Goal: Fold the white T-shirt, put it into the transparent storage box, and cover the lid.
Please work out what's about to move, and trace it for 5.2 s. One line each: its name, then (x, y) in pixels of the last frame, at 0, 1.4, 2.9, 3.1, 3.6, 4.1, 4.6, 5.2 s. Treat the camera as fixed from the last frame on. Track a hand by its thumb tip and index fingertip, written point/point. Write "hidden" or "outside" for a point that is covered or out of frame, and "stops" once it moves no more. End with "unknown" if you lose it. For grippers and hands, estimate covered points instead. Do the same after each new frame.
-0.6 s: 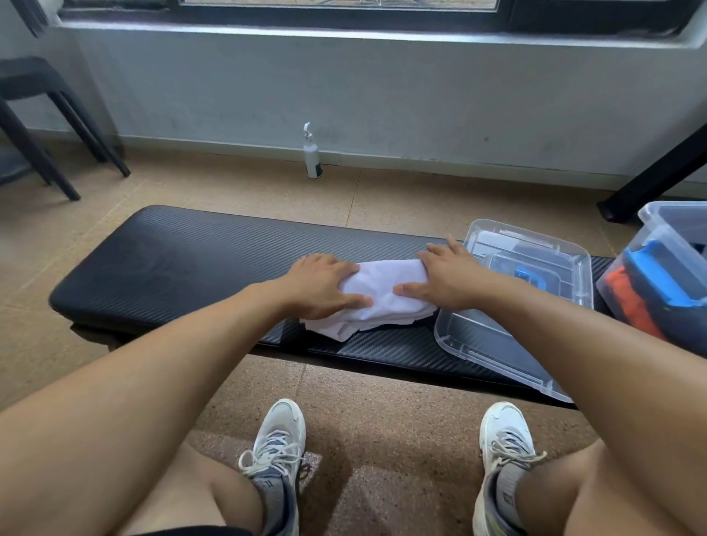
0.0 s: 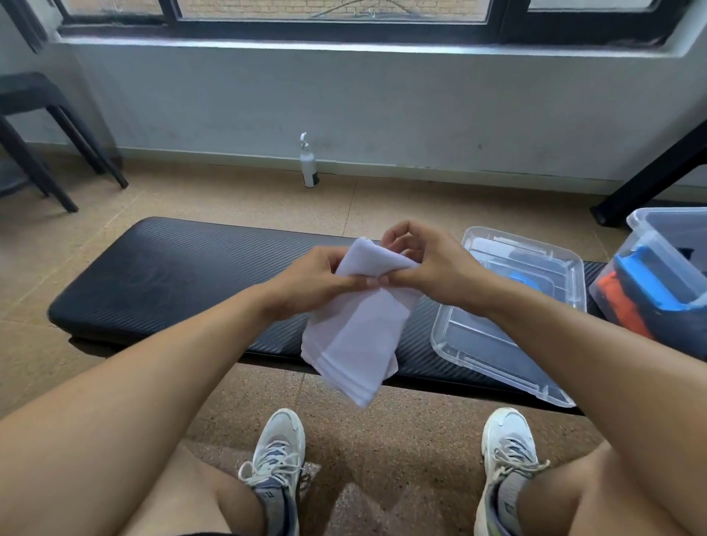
white T-shirt: (362, 320) outside outside stops
clear lid with blue handle: (513, 309) (513, 309) (513, 309) (509, 311) (476, 302) (504, 241) outside outside
transparent storage box with blue latches: (661, 285) (661, 285) (661, 285) (661, 285) (661, 285) (661, 285) (661, 285) outside
left hand: (379, 280)/(379, 273) outside/(685, 213) (517, 280)/(485, 236) (467, 289)/(442, 260) (426, 266)/(401, 221) (491, 225)/(470, 180) (673, 176)/(576, 136) outside/(674, 221)
right hand: (381, 280)/(384, 248) outside (625, 201)/(609, 203) (574, 304)/(562, 287) (546, 310)/(546, 305) (553, 209)/(528, 216) outside outside

